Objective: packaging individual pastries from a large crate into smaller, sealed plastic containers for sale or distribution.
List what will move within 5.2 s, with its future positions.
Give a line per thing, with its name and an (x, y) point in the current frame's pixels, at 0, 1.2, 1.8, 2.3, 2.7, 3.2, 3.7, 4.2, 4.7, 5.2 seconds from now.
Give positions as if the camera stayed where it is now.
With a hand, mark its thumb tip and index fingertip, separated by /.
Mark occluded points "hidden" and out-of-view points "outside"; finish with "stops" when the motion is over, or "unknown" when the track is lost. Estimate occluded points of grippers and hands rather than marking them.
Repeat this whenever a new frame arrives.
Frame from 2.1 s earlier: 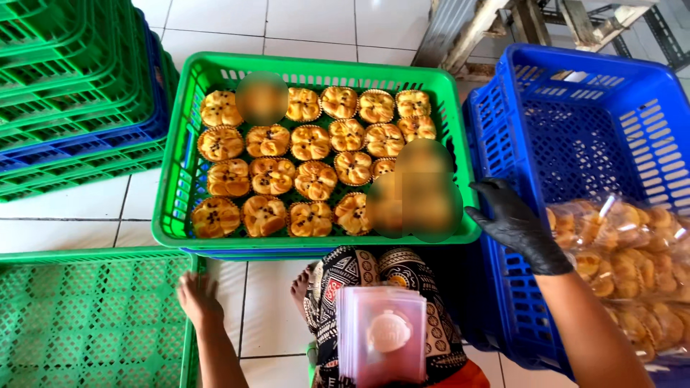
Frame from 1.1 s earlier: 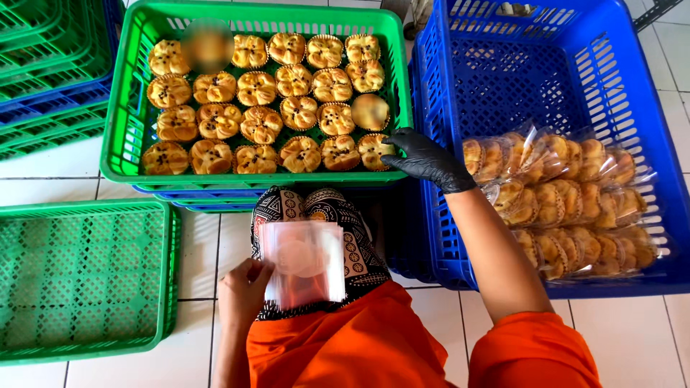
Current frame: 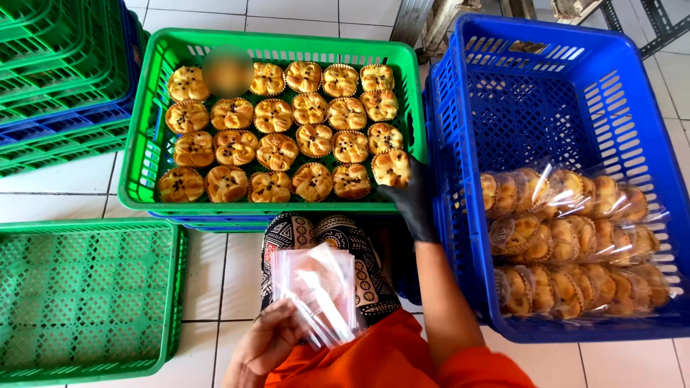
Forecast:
golden pastry in paper cup: (391, 168) (383, 226) (415, 211) (377, 212) (366, 229) (353, 220) (416, 183) (412, 181) stops
golden pastry in paper cup: (350, 180) (350, 180) (350, 180) (350, 180) (350, 180) (350, 180) (350, 180) (350, 180) (348, 181) (376, 179)
clear plastic bag with logo: (318, 296) (350, 215) (330, 184) (345, 193) (354, 218) (352, 216) (410, 183) stops
left hand: (293, 303)/(294, 300) (341, 236)/(349, 228) (322, 194)/(332, 192) (356, 212)/(345, 191) (354, 228)/(353, 216) (340, 227)/(350, 213) (361, 246)/(332, 219) (287, 291)/(282, 299) (266, 298)/(268, 291) (278, 303)/(277, 306)
right hand: (377, 187)/(397, 158) (371, 251)/(395, 198) (402, 223)/(439, 196) (368, 234)/(387, 200) (375, 251)/(393, 195) (356, 247)/(371, 233) (404, 179)/(425, 156) (379, 174)/(377, 138) (363, 179)/(343, 163) (369, 190)/(385, 159)

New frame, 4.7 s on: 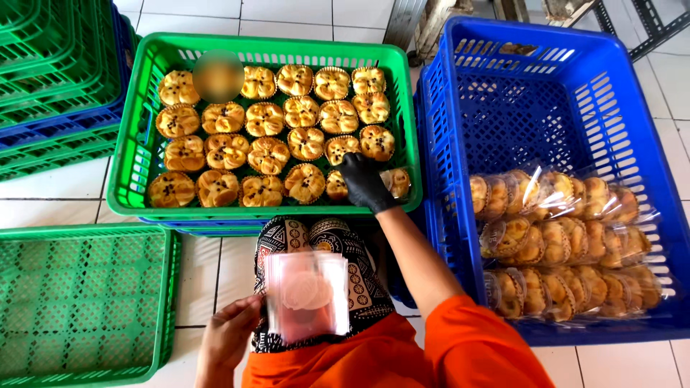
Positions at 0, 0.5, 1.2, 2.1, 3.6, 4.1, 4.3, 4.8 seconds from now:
golden pastry in paper cup: (339, 184) (365, 182) (380, 213) (331, 235) (368, 185) stops
golden pastry in paper cup: (304, 183) (304, 183) hidden hidden (303, 189) (346, 200) (343, 208) (342, 211)
clear plastic bag with logo: (304, 292) (298, 291) (303, 196) (327, 234) (366, 185) stops
clear plastic bag with logo: hidden hidden hidden hidden (293, 293) (237, 207) (267, 192) (291, 195)
left hand: (256, 304)/(259, 297) (269, 309)/(268, 312) (294, 210)/(300, 210) (335, 250)/(334, 262) (264, 303)/(268, 306) (238, 217)/(242, 221) (261, 204)/(266, 203) (297, 206)/(296, 210)
right hand: (353, 183)/(333, 166) (359, 194)/(373, 162) (367, 223)/(400, 189) (336, 258)/(335, 229) (323, 200)/(303, 168) (344, 217)/(360, 177) (344, 223)/(362, 193) (339, 227)/(355, 196)

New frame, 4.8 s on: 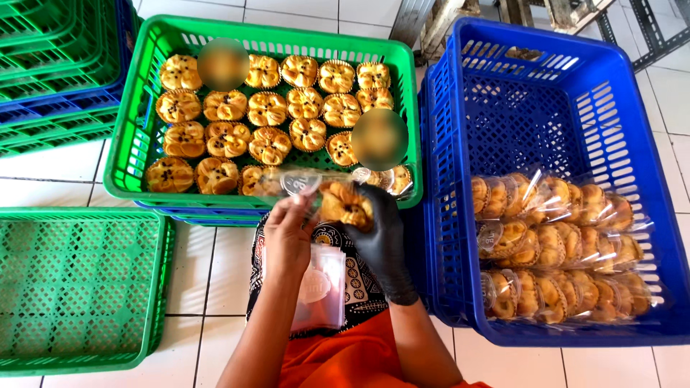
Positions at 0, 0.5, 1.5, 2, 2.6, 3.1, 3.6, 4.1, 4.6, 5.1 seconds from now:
golden pastry in paper cup: (345, 205) (335, 214) (340, 182) stops
golden pastry in paper cup: (259, 181) (259, 181) (259, 181) (259, 181) (295, 174) (330, 207) (312, 237) (303, 209) (314, 177) (320, 177)
clear plastic bag with logo: (296, 185) (325, 203) (337, 182) stops
clear plastic bag with logo: hidden hidden (308, 288) (297, 291) (230, 259) (286, 194) (301, 227) (301, 209) (312, 177) (318, 177)
clear plastic bag with logo: hidden hidden hidden hidden hidden hidden hidden hidden (303, 291) (285, 293)
left hand: (298, 199)/(296, 203) (330, 211)/(324, 215) (277, 295)/(265, 306) (272, 293)/(268, 308) (224, 251)/(230, 251) (256, 205)/(266, 207) (297, 234)/(296, 228) (329, 249)/(329, 252) (276, 293)/(262, 302) (270, 296)/(261, 306)
right hand: (338, 222)/(356, 191) (328, 238)/(338, 184) (345, 184)/(339, 176) (280, 166)/(239, 154) (303, 191)/(297, 160) (339, 231)/(349, 194) (316, 271)/(341, 212) (317, 223)/(314, 197) (323, 171)/(304, 153) (187, 188)/(219, 156)

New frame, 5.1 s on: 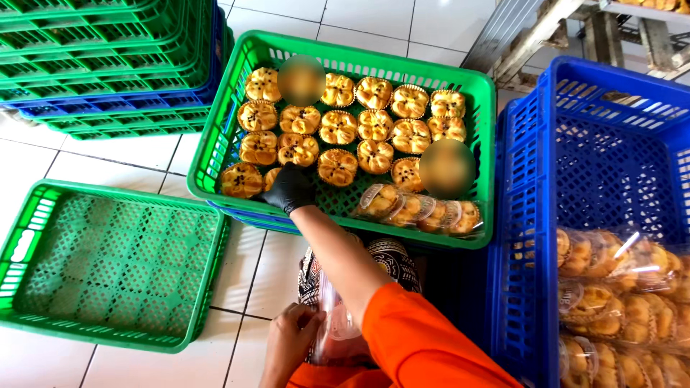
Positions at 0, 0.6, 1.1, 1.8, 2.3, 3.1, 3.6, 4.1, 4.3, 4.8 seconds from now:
golden pastry in paper cup: (276, 181) (413, 208) (471, 268) (402, 258) (373, 249) (362, 202) (369, 198) stops
golden pastry in paper cup: (259, 148) (259, 148) (259, 148) (259, 148) (259, 148) (259, 148) (259, 148) (259, 148) (270, 151) (307, 181)
clear plastic bag with logo: (336, 318) (311, 261) (369, 235) (379, 239) (370, 246) (360, 202) (368, 197) stops
clear plastic bag with logo: hidden hidden hidden hidden hidden (355, 316) (356, 316) (348, 312) (352, 314) (322, 298)
left hand: (321, 318)/(311, 326) (306, 270)/(303, 272) (360, 239)/(362, 239) (384, 255)/(379, 247) (388, 268)/(382, 276) (328, 315)/(313, 323) (317, 311)/(326, 296) (327, 318)/(329, 317) (313, 308)/(315, 311) (308, 314)/(308, 302)
right hand: (256, 197)/(288, 168) (398, 223)/(425, 189) (445, 277)/(500, 243) (394, 286)/(421, 248) (384, 279)/(389, 244) (355, 180)/(352, 184) (333, 170)/(331, 146) (267, 191)/(233, 169) (263, 202)/(246, 169) (311, 198)/(304, 165)

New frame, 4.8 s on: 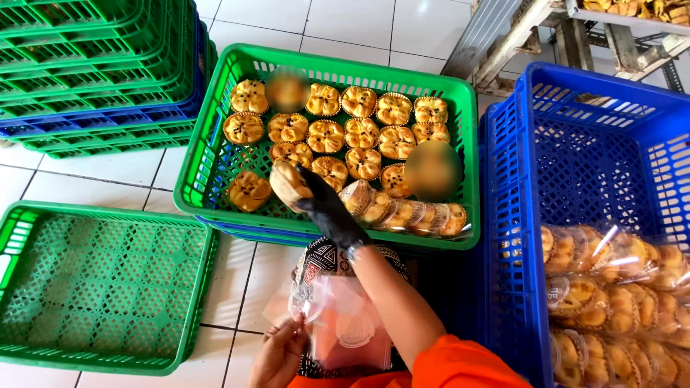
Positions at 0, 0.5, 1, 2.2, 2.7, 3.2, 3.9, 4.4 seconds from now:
golden pastry in paper cup: (289, 184) (429, 261) (444, 264) (357, 258) (318, 202) (324, 203) stops
golden pastry in paper cup: (249, 191) (249, 191) (249, 191) (249, 191) (249, 191) (249, 191) (255, 166) (422, 242)
clear plastic bag with logo: (310, 302) (318, 235) (330, 237) (359, 256) (317, 202) stops
clear plastic bag with logo: hidden hidden hidden hidden (354, 319) (353, 321) (290, 290) (314, 211)
left hand: (298, 319)/(297, 307) (306, 244)/(312, 245) (320, 242)/(325, 239) (371, 277)/(375, 285) (327, 319)/(302, 322) (329, 322)/(313, 329) (274, 302)/(278, 300) (300, 230)/(305, 234)
right hand: (294, 202)/(287, 169) (409, 274)/(450, 240) (425, 268)/(454, 252) (378, 269)/(380, 240) (320, 184)/(323, 191) (305, 178)/(282, 171) (254, 185)/(258, 163) (401, 253)/(445, 215)

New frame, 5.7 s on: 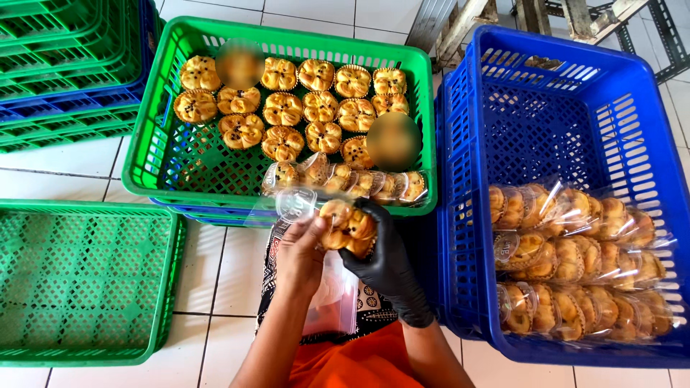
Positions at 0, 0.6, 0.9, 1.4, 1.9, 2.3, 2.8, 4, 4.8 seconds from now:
golden pastry in paper cup: (347, 226) (319, 231) (283, 190) (247, 175) (252, 173) stops
golden pastry in paper cup: (394, 141) (394, 141) (394, 141) (394, 141) (388, 137) (401, 122) (335, 197) (334, 206) (413, 143)
clear plastic bag with logo: (300, 207) (315, 228) (283, 189) (245, 175) (250, 173) stops
clear plastic bag with logo: hidden hidden hidden (302, 289) (267, 256) (263, 173) (291, 175) (326, 201) (409, 143)
left hand: (321, 219)/(319, 215) (339, 258)/(337, 259) (315, 265)/(320, 261) (275, 292)/(273, 298) (257, 264)/(258, 267) (253, 189)/(258, 187) (280, 191)/(280, 194) (318, 205)/(329, 206) (337, 236)/(314, 217)
right hand: (339, 246)/(358, 202) (330, 256)/(325, 229) (304, 200)/(308, 182) (255, 183)/(242, 166) (372, 158)/(408, 117) (390, 145)/(419, 109) (333, 218)/(352, 174) (339, 223)/(352, 198) (408, 140)/(428, 122)

